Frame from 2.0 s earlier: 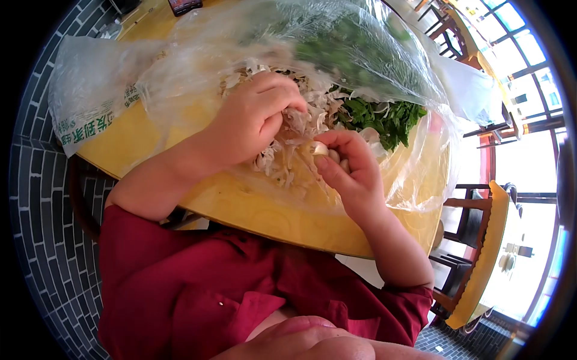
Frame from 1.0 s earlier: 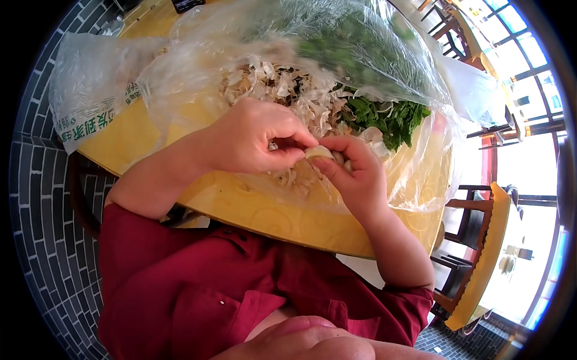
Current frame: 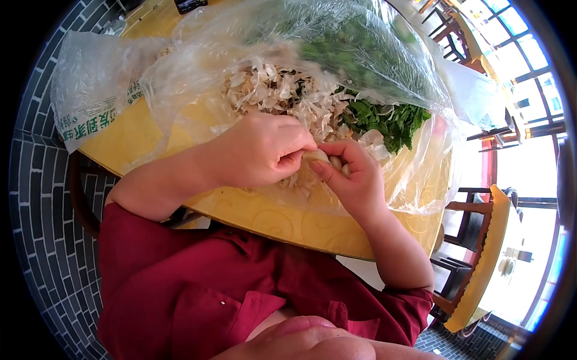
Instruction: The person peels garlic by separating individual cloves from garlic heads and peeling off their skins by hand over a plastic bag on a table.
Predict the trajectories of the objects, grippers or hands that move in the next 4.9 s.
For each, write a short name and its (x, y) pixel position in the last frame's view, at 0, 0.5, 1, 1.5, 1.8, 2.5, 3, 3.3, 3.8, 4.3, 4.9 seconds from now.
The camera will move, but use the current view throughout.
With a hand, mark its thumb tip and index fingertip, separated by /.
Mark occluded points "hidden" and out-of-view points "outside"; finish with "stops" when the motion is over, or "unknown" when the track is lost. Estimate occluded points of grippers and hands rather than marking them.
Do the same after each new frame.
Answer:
pale garlic clove: (316, 157) (314, 158) (318, 151) (325, 144) (322, 142) (346, 136) hidden hidden hidden hidden hidden
handful of peeled garlic cloves: (340, 165) (338, 168) (340, 164) (331, 174) (333, 174) (352, 167) hidden hidden hidden hidden hidden
left hand: (297, 151)/(309, 147) (296, 150)/(310, 148) (287, 132)/(307, 132) (290, 108)/(301, 104) (302, 140)/(312, 129) (290, 117)/(300, 110) (277, 111)/(292, 97) (280, 126)/(294, 114) (280, 180)/(277, 148) (278, 157)/(288, 130) (303, 143)/(313, 94)
right hand: (312, 165)/(321, 150) (309, 166)/(315, 153) (317, 162)/(320, 146) (329, 154)/(319, 129) (330, 151)/(324, 130) (360, 142)/(339, 120) (512, 120)/(511, 110) (468, 109)/(470, 111) (441, 76)/(443, 62) (506, 108)/(507, 96) (312, 139)/(319, 111)

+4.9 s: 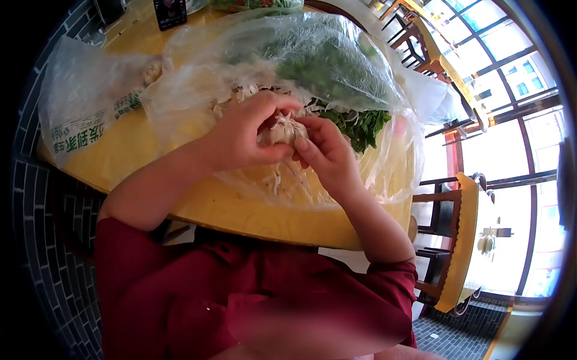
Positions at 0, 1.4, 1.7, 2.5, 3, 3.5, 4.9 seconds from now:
garlic head: (286, 132) (285, 133) (268, 128) hidden hidden hidden hidden
plump garlic clove: hidden hidden (303, 145) hidden hidden hidden (312, 153)
left hand: (288, 149)/(295, 108) (302, 148)/(300, 126) (288, 136)/(293, 120) unknown
right hand: (294, 145)/(297, 121) (314, 130)/(297, 147) (309, 136)/(298, 147) unknown

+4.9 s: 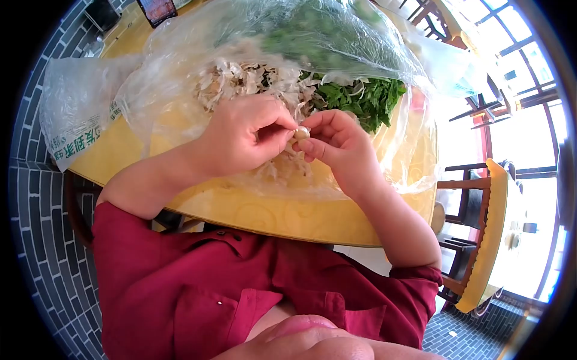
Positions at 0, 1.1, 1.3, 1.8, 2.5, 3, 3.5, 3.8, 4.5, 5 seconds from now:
plump garlic clove: (301, 135) (306, 138) (314, 261) (321, 277) (309, 226) (300, 145) (291, 163) (309, 134) (301, 144) (301, 143)
left hand: (282, 132)/(288, 126) (287, 133)/(286, 125) (282, 121)/(283, 117) (281, 118)/(281, 119) (278, 126)/(282, 114) (284, 148)/(286, 138) (278, 120)/(277, 117) (281, 123)/(286, 118) (289, 146)/(288, 139) (289, 146)/(288, 136)
right hand: (304, 141)/(306, 125) (309, 153)/(307, 133) (330, 254)/(307, 240) (338, 276)/(322, 271) (320, 226)/(304, 208) (302, 156)/(299, 136) (293, 173)/(292, 150) (307, 147)/(312, 124) (301, 153)/(303, 131) (301, 150)/(301, 127)

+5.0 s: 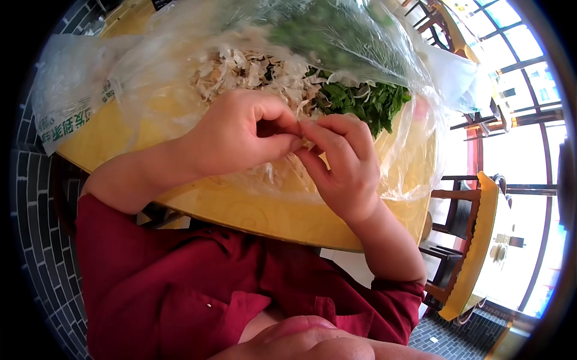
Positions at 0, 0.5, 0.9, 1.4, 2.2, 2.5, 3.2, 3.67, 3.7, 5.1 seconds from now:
plump garlic clove: (304, 142) (301, 140) (298, 142) (322, 124) (302, 135) (298, 139) (299, 137) (297, 140) (297, 140) (304, 132)
left hand: (290, 144)/(290, 134) (285, 138)/(288, 133) (286, 138)/(289, 133) (284, 125)/(285, 123) (286, 133)/(296, 123) (280, 131)/(289, 126) (283, 131)/(292, 125) (279, 131)/(285, 128) (279, 131)/(285, 128) (278, 126)/(288, 119)
right hand: (303, 149)/(306, 125) (309, 148)/(303, 126) (305, 149)/(301, 131) (314, 136)/(318, 113) (298, 146)/(317, 114) (294, 149)/(312, 119) (298, 146)/(313, 117) (298, 150)/(310, 125) (298, 150)/(309, 126) (307, 141)/(310, 122)

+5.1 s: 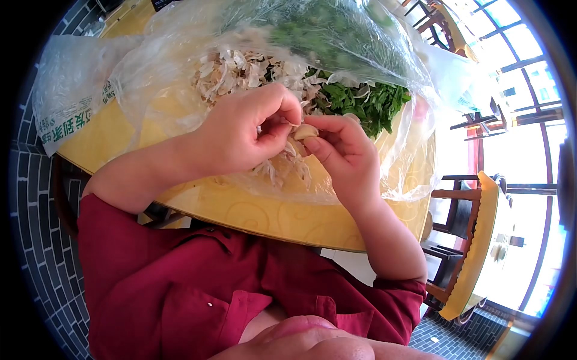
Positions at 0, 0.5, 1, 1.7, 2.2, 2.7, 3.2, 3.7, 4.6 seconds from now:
plump garlic clove: (305, 132) (310, 133) (307, 139) (358, 100) stops
small garlic clove: hidden hidden hidden hidden (301, 135) (299, 140) (292, 127) (284, 113) (285, 119)
left hand: (279, 126)/(288, 119) (282, 127)/(297, 121) (288, 134)/(314, 124) (262, 139)/(276, 124) (278, 137)/(293, 121) (282, 140)/(291, 129) (276, 124)/(285, 109) (278, 123)/(289, 112) (279, 122)/(286, 114)
right hand: (307, 142)/(310, 123) (316, 133)/(308, 116) (313, 139)/(315, 122) (294, 155)/(298, 146) (301, 147)/(306, 130) (298, 152)/(303, 134) (388, 312)/(382, 280) (277, 283)/(293, 259) (291, 251)/(286, 245)

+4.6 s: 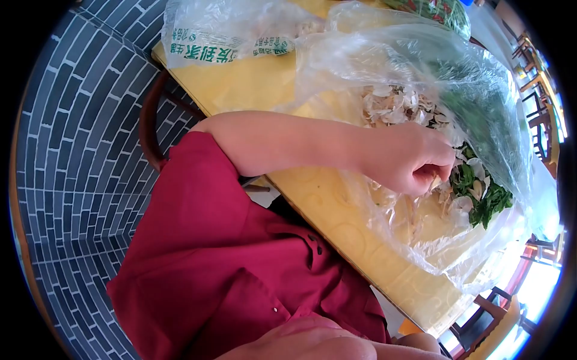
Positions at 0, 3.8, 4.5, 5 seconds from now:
small garlic clove: (435, 181) (449, 198) (442, 199) (440, 207)
right hand: (391, 293)/(399, 289) (444, 208)/(449, 195) (450, 203)/(445, 194) (449, 206)/(443, 201)

